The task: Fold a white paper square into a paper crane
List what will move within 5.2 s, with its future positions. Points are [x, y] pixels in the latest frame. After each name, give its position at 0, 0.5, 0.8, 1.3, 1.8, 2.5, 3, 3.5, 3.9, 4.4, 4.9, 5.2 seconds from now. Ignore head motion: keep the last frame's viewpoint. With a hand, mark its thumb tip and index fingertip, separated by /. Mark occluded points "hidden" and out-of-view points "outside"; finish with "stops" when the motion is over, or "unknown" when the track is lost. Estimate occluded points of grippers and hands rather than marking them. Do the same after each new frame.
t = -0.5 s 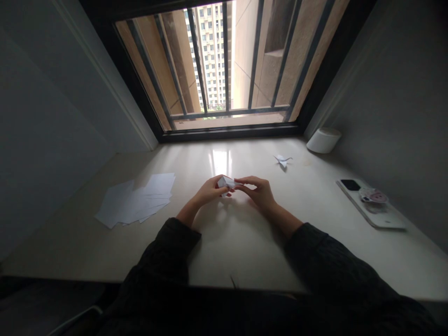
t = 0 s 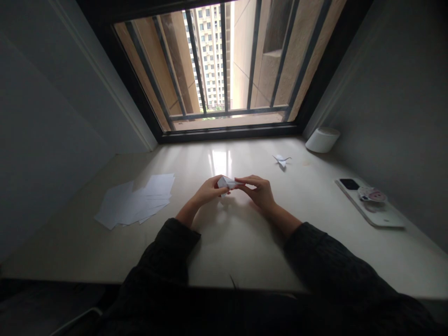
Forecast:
partly folded white paper: [226, 183] [227, 182] [228, 181] [229, 183] [229, 184] [228, 183] [228, 180] [230, 185] [233, 186] stops
left hand: [231, 190]/[231, 185] [231, 186]/[230, 176] [231, 185]/[231, 173] [230, 187]/[229, 177] [230, 185]/[229, 177] [227, 181]/[227, 173] [227, 179]/[227, 170] [233, 189]/[233, 174] [235, 187]/[235, 174] [235, 193]/[237, 174] [233, 186]/[237, 179] [234, 187]/[237, 180]

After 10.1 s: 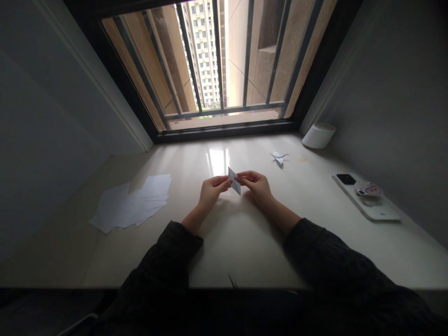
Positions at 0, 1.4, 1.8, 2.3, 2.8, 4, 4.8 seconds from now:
left hand: [233, 181]/[232, 178] [226, 176]/[227, 178] [225, 175]/[226, 173] [210, 168]/[212, 169] [232, 179]/[232, 182] [225, 174]/[228, 177] [222, 173]/[225, 174]
right hand: [237, 179]/[237, 175] [231, 182]/[230, 187] [231, 185]/[230, 189] [230, 186]/[230, 191] [231, 184]/[229, 190] [232, 183]/[231, 188] [228, 187]/[229, 191]

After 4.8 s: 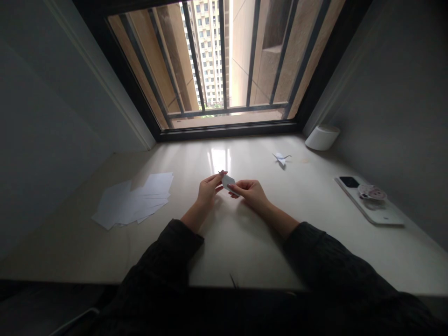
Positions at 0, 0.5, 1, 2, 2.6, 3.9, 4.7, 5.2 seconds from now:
partly folded white paper: [228, 182] [228, 183] [227, 183] [235, 174] [230, 175] [231, 178] [230, 173] [229, 173]
left hand: [224, 172]/[226, 174] [222, 172]/[225, 174] [219, 170]/[222, 172] [233, 178]/[235, 178] [230, 176]/[231, 175] [227, 175]/[228, 175] [231, 177]/[226, 167] [231, 178]/[227, 167]
right hand: [230, 187]/[230, 191] [230, 187]/[230, 191] [229, 187]/[229, 191] [241, 177]/[240, 171] [234, 184]/[236, 170] [231, 187]/[235, 176] [235, 181]/[235, 180] [234, 184]/[234, 182]

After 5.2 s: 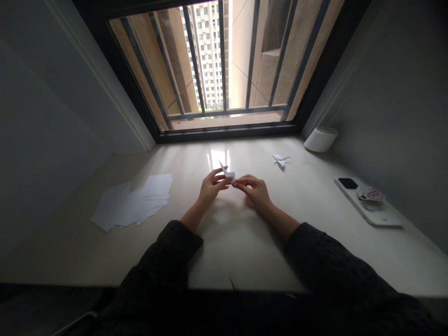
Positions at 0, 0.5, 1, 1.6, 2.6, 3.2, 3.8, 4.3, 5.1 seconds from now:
partly folded white paper: [229, 175] [230, 178] [232, 181] [234, 183] [226, 180] [226, 177] [226, 179] stops
left hand: [231, 179]/[227, 168] [230, 181]/[228, 171] [233, 184]/[232, 174] [239, 188]/[238, 179] [231, 187]/[231, 177] [229, 184]/[230, 174] [231, 189]/[229, 168] [230, 186]/[230, 177] [230, 184]/[229, 173]
right hand: [234, 185]/[234, 183] [236, 184]/[235, 184] [237, 186]/[234, 179] [237, 185]/[233, 179] [240, 182]/[243, 181] [236, 186]/[234, 172] [236, 186]/[234, 177] stops

